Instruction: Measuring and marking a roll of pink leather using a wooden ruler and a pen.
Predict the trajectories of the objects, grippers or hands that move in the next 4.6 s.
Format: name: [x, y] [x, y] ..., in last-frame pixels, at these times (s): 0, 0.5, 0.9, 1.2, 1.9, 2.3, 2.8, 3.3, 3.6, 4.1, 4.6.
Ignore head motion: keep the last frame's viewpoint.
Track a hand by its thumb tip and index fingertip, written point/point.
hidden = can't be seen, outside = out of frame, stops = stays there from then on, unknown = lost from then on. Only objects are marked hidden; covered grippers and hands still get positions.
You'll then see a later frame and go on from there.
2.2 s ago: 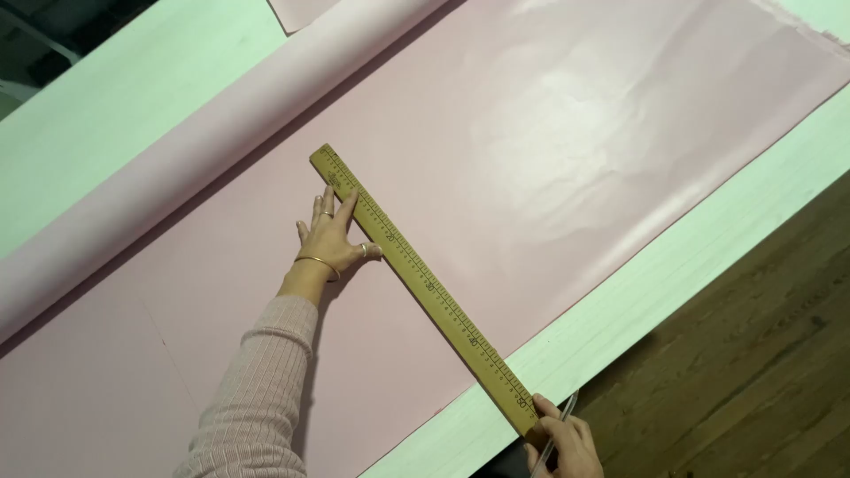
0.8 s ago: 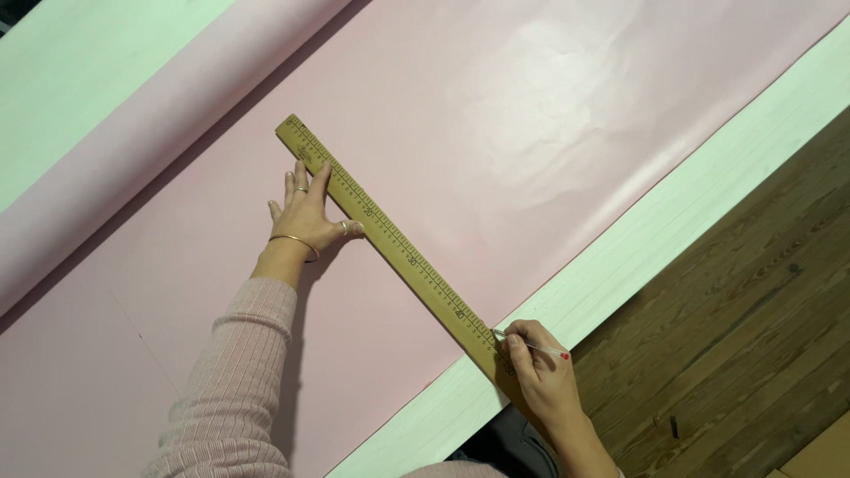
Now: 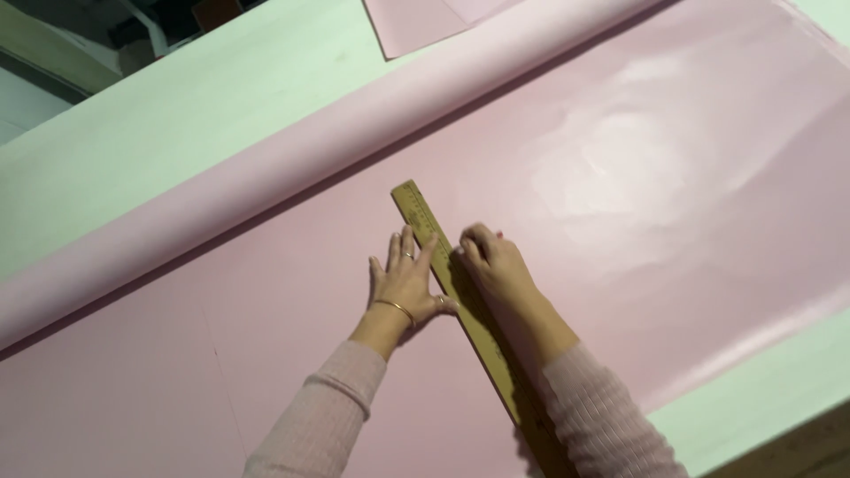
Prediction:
long wooden ruler: [478, 325] [463, 319] [486, 340] [498, 380] [635, 470] [650, 380] [647, 336] [637, 332] [625, 334] [602, 370] [605, 366]
clear pen with red end: [478, 243] [470, 217] [569, 445] outside outside [733, 340] [718, 283] [758, 273] [777, 261] [814, 283] [813, 271]
left hand: [464, 312]/[432, 231] [457, 327]/[429, 247] [468, 342]/[437, 258] [462, 353]/[430, 286] [451, 443]/[408, 397] [484, 454]/[435, 415] [505, 448]/[463, 409] [446, 444]/[419, 431] [441, 448]/[429, 437] [452, 460]/[445, 458] [452, 467]/[447, 466]
right hand: [466, 240]/[464, 240] [454, 212]/[445, 200] [533, 477]/[556, 435] outside/[601, 463] outside/[691, 471] [755, 363]/[704, 325] [740, 306]/[696, 282] [736, 303]/[727, 272] [746, 293]/[745, 258] [764, 297]/[782, 270] [782, 275]/[791, 263]

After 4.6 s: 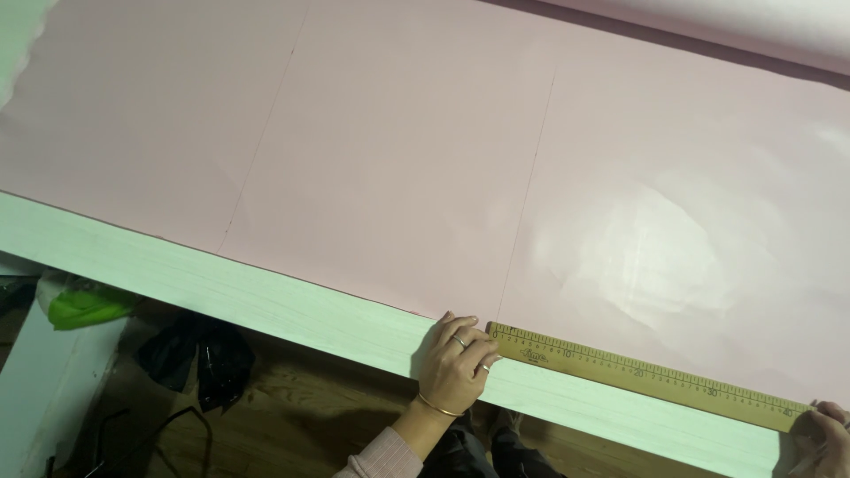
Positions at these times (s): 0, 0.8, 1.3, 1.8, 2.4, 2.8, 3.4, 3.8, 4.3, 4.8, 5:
long wooden ruler: [651, 380] [648, 378] [674, 369] [742, 372] [760, 382] [720, 377] [748, 386] [743, 385] [700, 370] [688, 370] [686, 368]
clear pen with red end: [838, 433] [839, 423] [782, 408] [810, 393] [801, 403] [815, 388] [787, 406] [793, 400] [799, 360] [790, 363] [779, 359]
left hand: [497, 353]/[496, 349] [498, 355]/[494, 351] [486, 342]/[478, 335] [483, 325]/[460, 317] [503, 325]/[455, 292] [512, 331]/[453, 294] [522, 332]/[462, 289] [523, 333]/[461, 290] [517, 335]/[456, 292] stops
right hand: [792, 422]/[813, 419] [785, 415]/[810, 419] [756, 409]/[780, 395] [774, 415]/[795, 373] [778, 403]/[788, 387] [799, 378]/[788, 359] [758, 406]/[774, 384] [760, 399]/[771, 375] [771, 360]/[763, 359] [765, 363]/[758, 362] [758, 359]/[750, 357]

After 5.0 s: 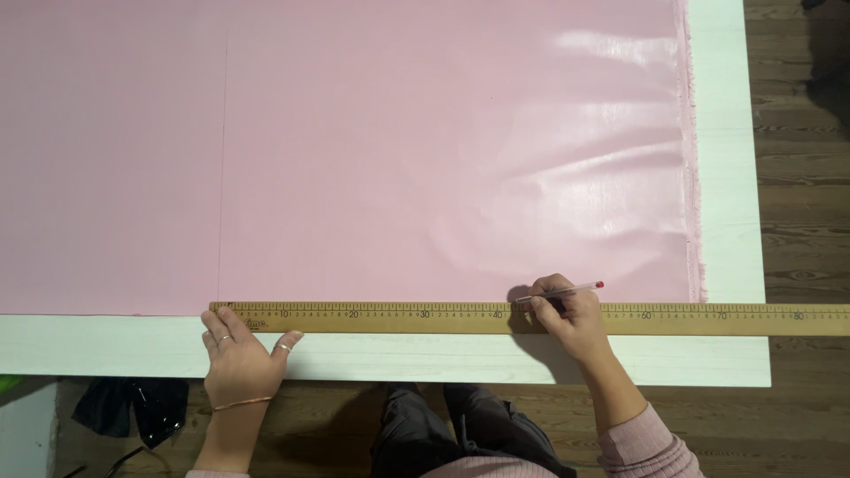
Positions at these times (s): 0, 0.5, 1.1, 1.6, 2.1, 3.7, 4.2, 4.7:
long wooden ruler: [507, 319] [504, 320] [505, 323] [500, 328] [495, 327] [380, 211] [383, 219] [460, 226]
clear pen with red end: [559, 292] [555, 291] [555, 295] [554, 324] [586, 340] hidden hidden hidden
left hand: [299, 336]/[219, 311] [298, 335]/[220, 310] [300, 334]/[222, 307] [293, 334]/[232, 304] [256, 316]/[234, 300] [285, 241]/[280, 224] [283, 245]/[279, 226] [277, 236]/[271, 219]
right hand: [537, 298]/[534, 297] [533, 297]/[531, 294] [532, 299]/[532, 296] [527, 332]/[529, 313] [567, 350]/[567, 329] unknown

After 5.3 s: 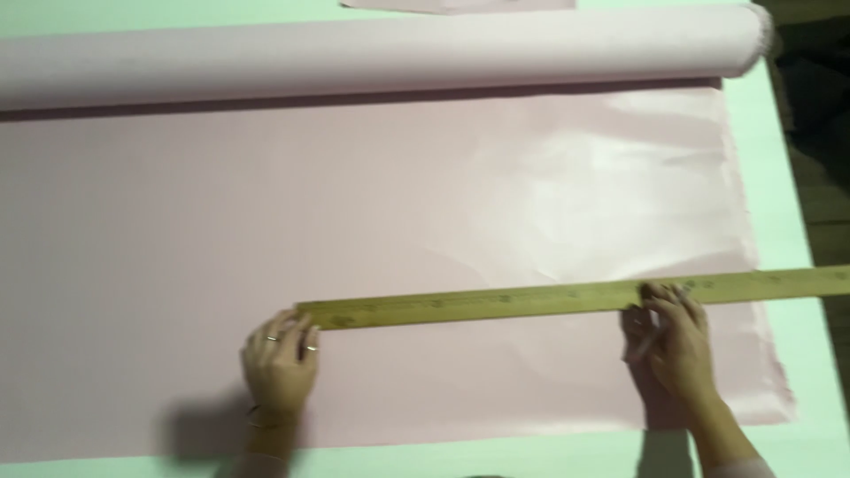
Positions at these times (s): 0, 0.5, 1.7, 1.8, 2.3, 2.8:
long wooden ruler: [564, 297] [603, 297] [565, 304] stops
clear pen with red end: [657, 327] [657, 305] [641, 272] [629, 274] [617, 275] [618, 278]
left hand: [312, 328]/[303, 319] [351, 313]/[304, 308] [363, 311]/[315, 302] [363, 315]/[316, 303] [367, 310]/[331, 313] [368, 312]/[328, 311]
right hand: [641, 332]/[648, 304] [628, 312]/[640, 296] [614, 277]/[606, 274] [606, 281]/[602, 285] stops

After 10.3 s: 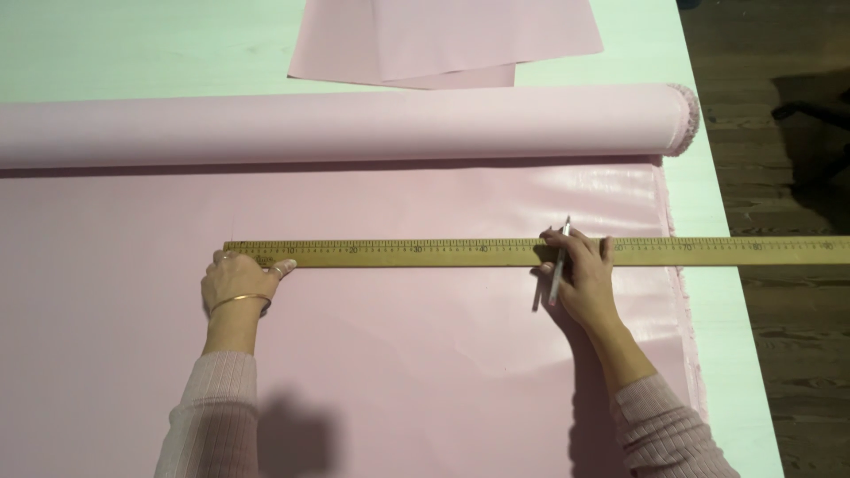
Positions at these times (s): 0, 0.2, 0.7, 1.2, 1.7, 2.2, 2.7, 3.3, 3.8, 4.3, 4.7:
long wooden ruler: [518, 252] [517, 257] [511, 259] [508, 263] [507, 262] [507, 263] [505, 334] [453, 388] [460, 417] [465, 429] [458, 424]
clear pen with red end: [559, 262] [590, 249] [555, 215] [547, 219] [548, 219] [568, 218] [572, 359] outside outside outside outside
left hand: [296, 265]/[241, 270] [301, 271]/[244, 275] [313, 269]/[256, 270] [313, 272]/[253, 266] [313, 272]/[253, 265] [312, 272]/[250, 266] [303, 277]/[245, 249] [428, 288]/[428, 228] [443, 299]/[455, 236] [444, 298]/[456, 231] [434, 305]/[449, 228]
right hand: [546, 266]/[551, 244] [561, 247]/[555, 232] [536, 224]/[534, 230] [527, 223]/[525, 228] [528, 223]/[526, 228] [540, 224]/[535, 227] [541, 363]/[550, 348] outside outside outside outside

